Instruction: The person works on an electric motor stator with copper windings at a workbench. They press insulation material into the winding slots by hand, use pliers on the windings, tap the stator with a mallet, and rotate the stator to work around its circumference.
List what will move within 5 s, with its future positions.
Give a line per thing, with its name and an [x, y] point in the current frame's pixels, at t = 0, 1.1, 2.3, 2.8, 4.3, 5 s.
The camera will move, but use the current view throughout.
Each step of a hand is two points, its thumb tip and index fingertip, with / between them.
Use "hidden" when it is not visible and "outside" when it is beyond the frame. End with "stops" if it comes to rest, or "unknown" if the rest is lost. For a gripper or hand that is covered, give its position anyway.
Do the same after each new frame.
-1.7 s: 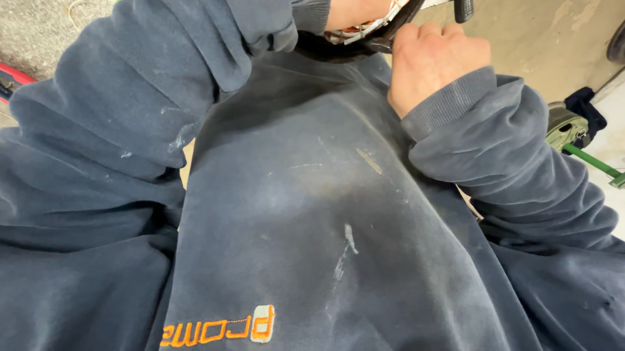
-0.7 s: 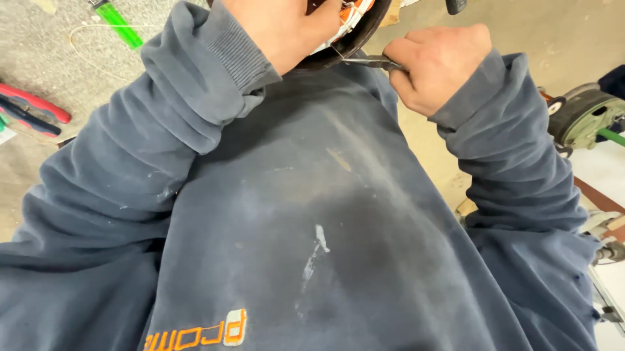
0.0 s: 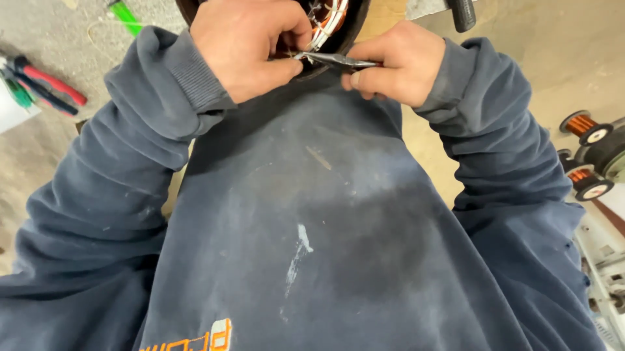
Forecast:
needle-nose pliers: [348, 62] outside hidden hidden hidden hidden
left hand: [294, 58]/[294, 43] [300, 35]/[296, 35] [300, 19]/[299, 12] [299, 15]/[296, 14] [293, 26]/[289, 22] [283, 31]/[279, 22]
right hand: [361, 81]/[350, 84] outside [322, 4]/outside outside outside [300, 10]/outside

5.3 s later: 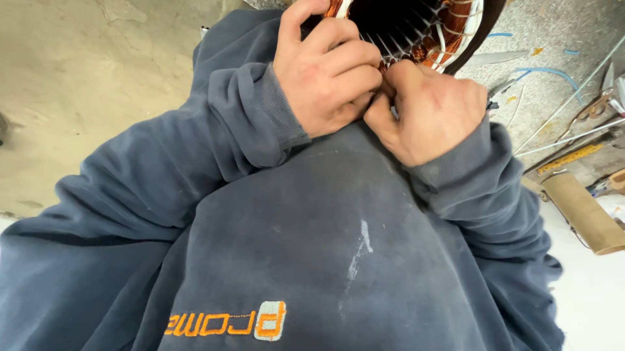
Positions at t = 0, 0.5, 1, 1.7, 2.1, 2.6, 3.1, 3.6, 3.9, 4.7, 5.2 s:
left hand: [354, 85]/[367, 78] [355, 85]/[367, 77] [354, 83]/[364, 76] [357, 89]/[368, 82] [356, 81]/[368, 74] [350, 82]/[364, 77] [362, 85]/[367, 79] [351, 82]/[366, 72] [354, 80]/[368, 69] [353, 77]/[366, 70] [365, 89]/[375, 66]
right hand: [377, 95]/[395, 92] [380, 93]/[392, 87] [386, 96]/[395, 82] [387, 84]/[396, 82] [385, 91]/[395, 87] [378, 87]/[390, 79] [385, 86]/[388, 76] [385, 85]/[389, 77] [385, 88]/[390, 78] [387, 89]/[391, 78] [383, 93]/[387, 77]

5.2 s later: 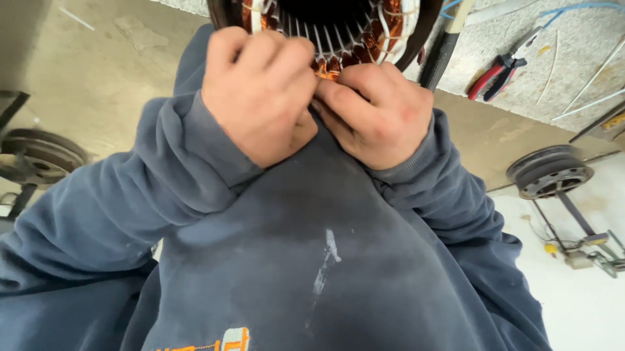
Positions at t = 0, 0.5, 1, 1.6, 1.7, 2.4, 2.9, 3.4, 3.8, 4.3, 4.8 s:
left hand: [299, 104]/[303, 78] [299, 103]/[303, 96] [293, 95]/[307, 73] [293, 95]/[294, 91] [292, 99]/[295, 97] [292, 111]/[294, 105] [296, 125]/[292, 110] [327, 104]/[308, 93] [324, 131]/[319, 129] [327, 140]/[313, 124] [326, 102]/[303, 98]
right hand: [328, 101]/[321, 87] [324, 97]/[328, 89] [320, 103]/[325, 90] [299, 98]/[315, 92] [296, 113]/[311, 106] [295, 117]/[309, 113] [332, 111]/[339, 96] [325, 108]/[330, 96] [331, 129]/[328, 114] [400, 116]/[404, 117] [403, 41]/[416, 27]

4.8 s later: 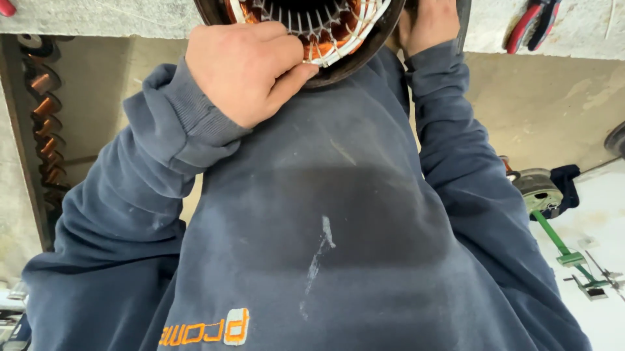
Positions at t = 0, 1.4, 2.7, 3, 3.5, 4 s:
left hand: [305, 69]/[284, 71] [300, 84]/[292, 87] [313, 97]/[304, 94] [312, 101]/[304, 97] [311, 113]/[298, 106] [315, 108]/[310, 101]
right hand: [407, 12]/outside [334, 103]/[315, 103] [327, 109]/[333, 100] [330, 109]/[333, 97] [331, 109]/[340, 99] [331, 112]/[331, 97]

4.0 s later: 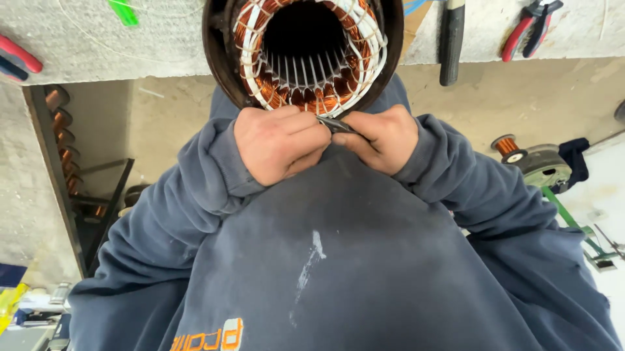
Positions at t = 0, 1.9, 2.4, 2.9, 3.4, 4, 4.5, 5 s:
needle-nose pliers: [339, 126] [401, 23] [402, 32] [403, 45] [406, 67] stops
green lighter: [123, 11] hidden hidden hidden [238, 151] [391, 187] [349, 126] [345, 120]
left hand: [321, 146]/[315, 141] [272, 119]/[271, 111] unknown
right hand: [338, 141]/[337, 127] [391, 17]/outside [421, 36]/[426, 23] [404, 118]/[404, 112] [317, 199]/[302, 165] [393, 202]/[376, 179] [353, 142]/[340, 122] [344, 133]/[346, 119]

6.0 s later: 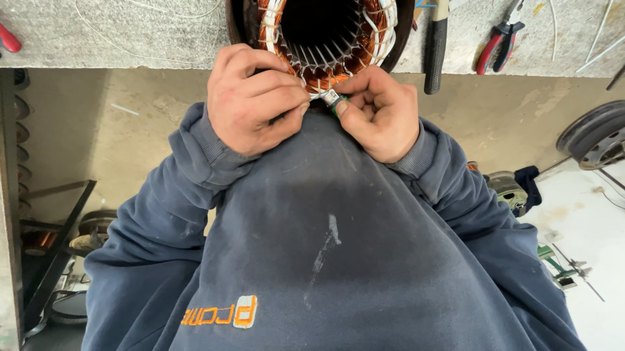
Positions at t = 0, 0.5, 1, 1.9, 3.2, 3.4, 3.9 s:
green lighter: [336, 102] [338, 102] [339, 100] [149, 38] [155, 36] [155, 35] hidden
left hand: [299, 100]/[304, 97] outside/[132, 25] [311, 129]/[294, 131] [123, 34]/[137, 27] [141, 33]/[147, 31] [140, 36]/[145, 28] unknown
right hand: [342, 103]/[342, 89] [342, 103]/[343, 91] [343, 101]/[347, 88] [450, 336]/[472, 296] [322, 106]/[310, 82] [323, 95]/[310, 77] [321, 86]/[308, 70]

